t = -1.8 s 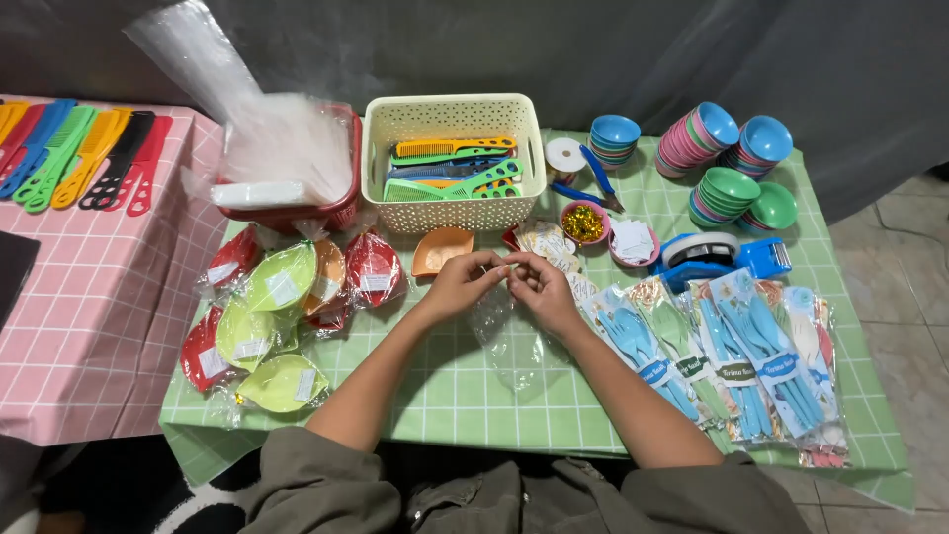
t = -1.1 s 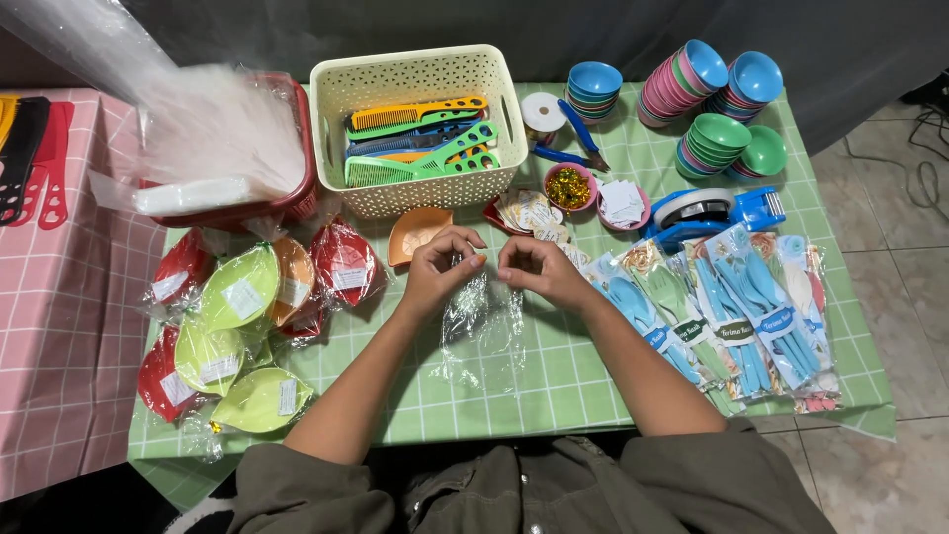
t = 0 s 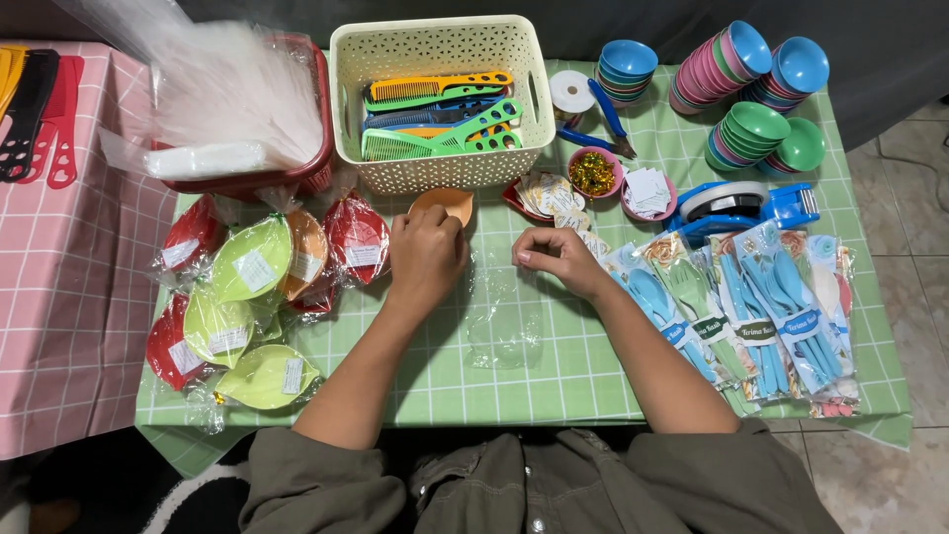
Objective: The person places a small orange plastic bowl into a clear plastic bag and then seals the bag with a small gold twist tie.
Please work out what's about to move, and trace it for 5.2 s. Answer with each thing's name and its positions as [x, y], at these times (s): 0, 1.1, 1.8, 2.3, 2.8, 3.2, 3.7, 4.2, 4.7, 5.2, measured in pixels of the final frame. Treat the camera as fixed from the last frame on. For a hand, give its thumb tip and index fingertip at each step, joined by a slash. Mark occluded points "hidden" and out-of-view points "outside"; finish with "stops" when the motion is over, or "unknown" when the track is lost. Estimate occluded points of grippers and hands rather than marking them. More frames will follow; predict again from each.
orange leaf-shaped plastic bowl: [442, 211] [525, 227] [557, 222] [581, 204] [591, 205] [555, 225] [535, 220] [537, 229] [548, 242] [537, 230]
clear plastic bag: [504, 311] [496, 324] [518, 311] [524, 314] [526, 315] [521, 312] [505, 303] [509, 302] [521, 309] [516, 301]
left hand: [453, 239]/[453, 235] [518, 253]/[527, 262] [523, 268]/[507, 265] [516, 256]/[511, 259] [525, 262]/[520, 265] [523, 261]/[519, 260] [507, 245]/[495, 235] [516, 240]/[520, 241] [526, 254]/[533, 229] [513, 246]/[519, 224]
right hand: [514, 257]/[518, 265] [534, 226]/[512, 238] [577, 229]/[568, 213] [608, 202]/[614, 180] [577, 205]/[595, 186] [550, 222]/[560, 188] [528, 249]/[567, 161] [545, 241]/[557, 167] [617, 182]/[619, 182] [645, 202]/[649, 185]

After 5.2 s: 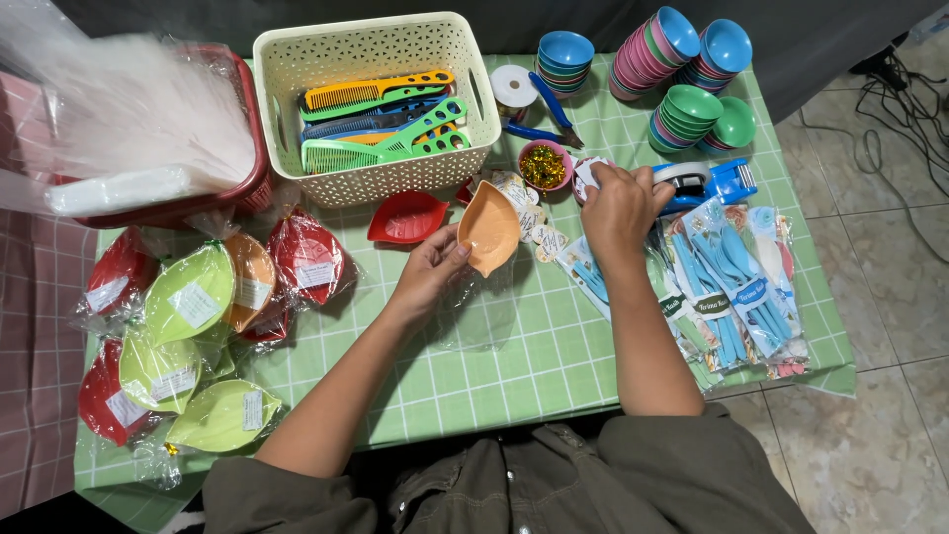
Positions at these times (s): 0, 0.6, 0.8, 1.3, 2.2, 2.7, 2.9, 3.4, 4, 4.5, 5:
orange leaf-shaped plastic bowl: [488, 228] [491, 232] [491, 230] [490, 231] [488, 239] [473, 266] [479, 270] [485, 269] [479, 282] [477, 280] [464, 282]
small white paper label: hidden [583, 161] [592, 169] [507, 212] [487, 247] [475, 274] [476, 276] [485, 270] [479, 286] [473, 286] [461, 289]
right hand: [591, 190]/[592, 173] [603, 165]/[602, 140] [586, 176]/[593, 133] [525, 199]/[511, 201] [507, 212]/[492, 184] [479, 253]/[477, 215] [484, 240]/[479, 217] [485, 221]/[481, 219] [472, 241]/[482, 239] [483, 229]/[497, 239] [477, 236]/[491, 239]

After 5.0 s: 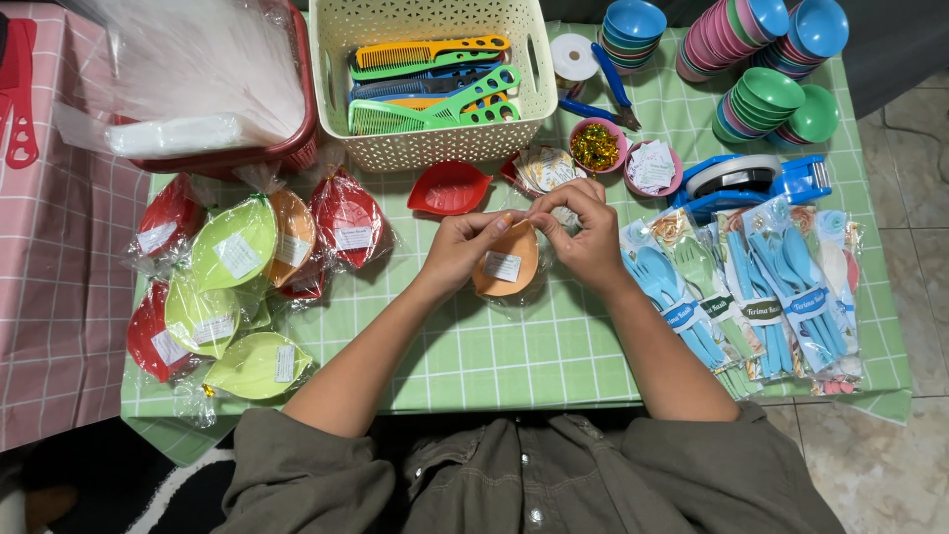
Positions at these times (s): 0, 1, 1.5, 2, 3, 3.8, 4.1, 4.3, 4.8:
orange leaf-shaped plastic bowl: [506, 260] [524, 229] [560, 198] [530, 233] [510, 266] [504, 271] [504, 274] [502, 273] [497, 288]
clear plastic bag: [509, 264] [526, 221] [562, 195] [532, 221] [510, 263] [504, 266] [504, 271] [502, 270] [497, 285]
small white paper label: [501, 267] [518, 233] [551, 205] [524, 239] [513, 270] [504, 274] [505, 277] [504, 274] [498, 291]
left hand: [513, 219]/[521, 209] [490, 195]/[499, 180] [502, 215]/[503, 214] [494, 206]/[499, 185] [510, 221]/[513, 209] [508, 217]/[505, 210] [512, 220]/[510, 216] [507, 216]/[512, 216] [506, 221]/[497, 216]
right hand: [526, 213]/[539, 218] [539, 195]/[546, 178] [591, 165]/[596, 155] [542, 197]/[548, 178] [528, 204]/[510, 213] [520, 210]/[505, 218] [521, 220]/[507, 231] [508, 228]/[506, 230] [500, 238]/[504, 250]

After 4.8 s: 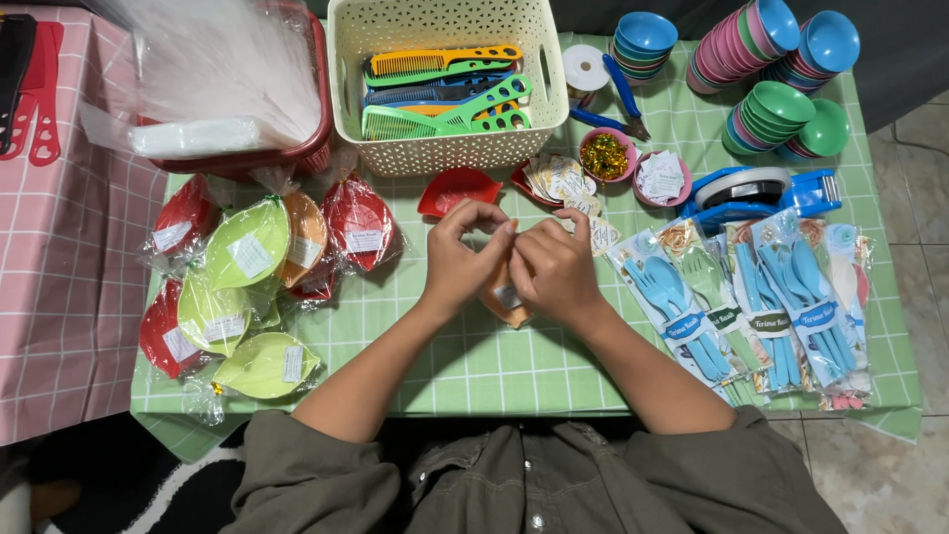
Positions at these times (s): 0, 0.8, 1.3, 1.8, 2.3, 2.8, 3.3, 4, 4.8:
orange leaf-shaped plastic bowl: [506, 294] [520, 283] [517, 286] [525, 282] [523, 288] [528, 289] [529, 290] [528, 292] [526, 284]
clear plastic bag: [506, 291] [520, 280] [517, 283] [524, 277] [521, 285] [527, 288] [528, 288] [528, 290] [526, 281]
small white paper label: [507, 297] [521, 288] [519, 290] [525, 285] [524, 295] hidden hidden [529, 299] [519, 296]
left hand: [517, 227]/[508, 223] [521, 229]/[520, 224] [516, 226]/[521, 215] [522, 233]/[524, 214] [509, 220]/[505, 221] [518, 225]/[520, 225] [523, 229]/[515, 219] [520, 224]/[502, 193] [537, 251]/[542, 241]
right hand: [510, 244]/[513, 257] [528, 225]/[519, 226] [520, 231]/[515, 233] [532, 224]/[520, 229] [520, 233]/[517, 241] [524, 233]/[517, 242] [521, 238]/[516, 241] [521, 236]/[518, 251] [529, 240]/[511, 240]

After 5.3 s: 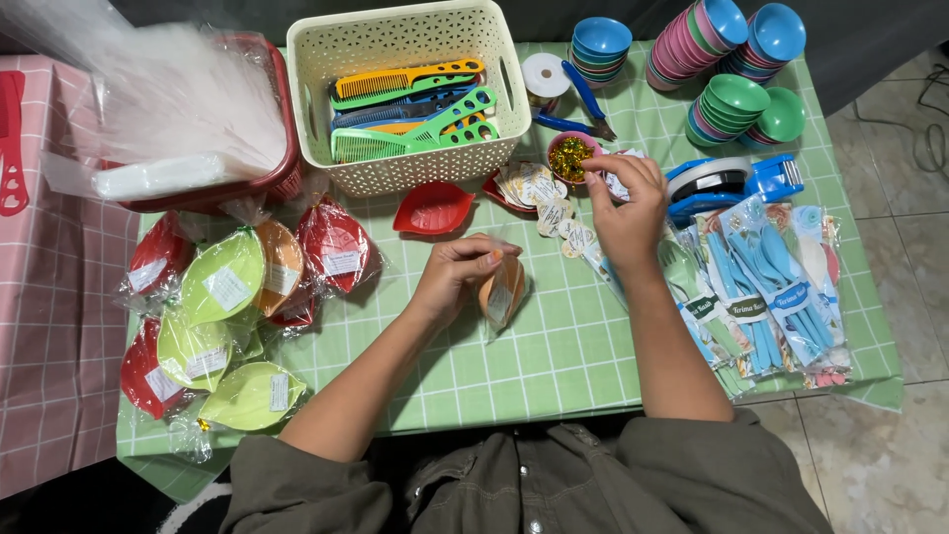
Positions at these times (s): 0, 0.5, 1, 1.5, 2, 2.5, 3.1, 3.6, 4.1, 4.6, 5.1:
small white paper label: [498, 303] [498, 302] [497, 295] [498, 296] [493, 307] [489, 309] [490, 300] [488, 304] [483, 308] [473, 296] [473, 293]
gold twist tie: hidden hidden [564, 178] [493, 237] [493, 240] [491, 239] [488, 242] [492, 245] [496, 257] [496, 243] [497, 240]
left hand: [508, 255]/[514, 248] [506, 253]/[512, 244] [496, 240]/[503, 230] [486, 235]/[495, 226] [490, 235]/[496, 228] [494, 236]/[495, 223] [487, 235]/[483, 234] [491, 242]/[479, 231] [498, 254]/[484, 232] [495, 243]/[483, 210] [490, 236]/[481, 211]
right hand: [588, 175]/[582, 166] [576, 181]/[573, 176] [567, 178]/[567, 176] [499, 239]/[499, 239] [504, 234]/[498, 240] [499, 233]/[492, 230] [499, 242]/[496, 237] [496, 247]/[502, 227] [493, 266]/[490, 229] [496, 252]/[503, 239] [498, 248]/[504, 236]

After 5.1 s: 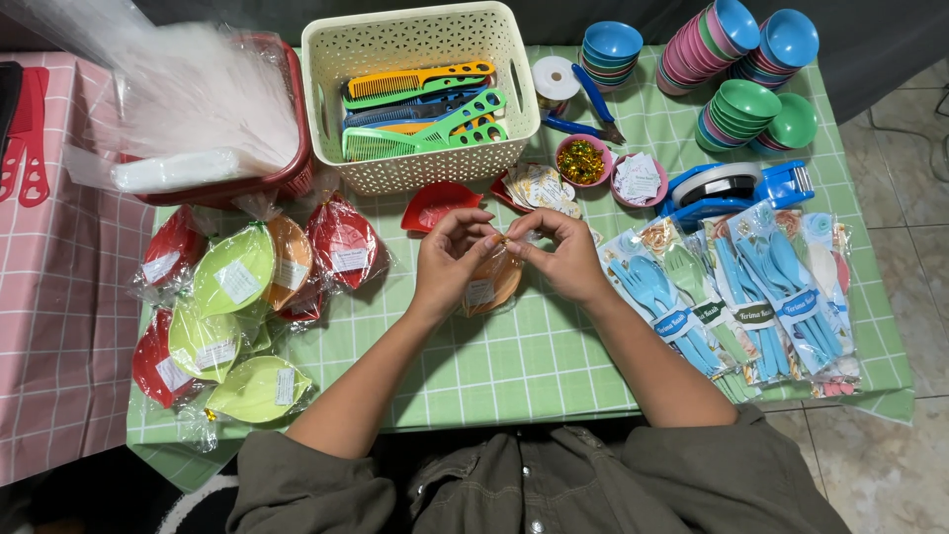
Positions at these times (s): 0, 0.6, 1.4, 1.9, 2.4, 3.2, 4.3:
orange leaf-shaped plastic bowl: [492, 280] [499, 276] [509, 264] [506, 265] [509, 271] [511, 263] [502, 281]
clear plastic bag: [492, 277] [499, 273] [509, 262] [506, 263] [509, 268] [511, 260] [503, 275]
left hand: [498, 236]/[489, 212] [502, 244]/[501, 235] [502, 249]/[513, 231] [501, 246]/[518, 237] [506, 252]/[527, 242] [507, 256]/[526, 244] [513, 255]/[494, 230]
right hand: [505, 248]/[512, 236] [506, 244]/[520, 236] [511, 238]/[524, 229] [510, 237]/[521, 227] [516, 230]/[521, 219] [524, 223]/[527, 203] [524, 231]/[519, 238]

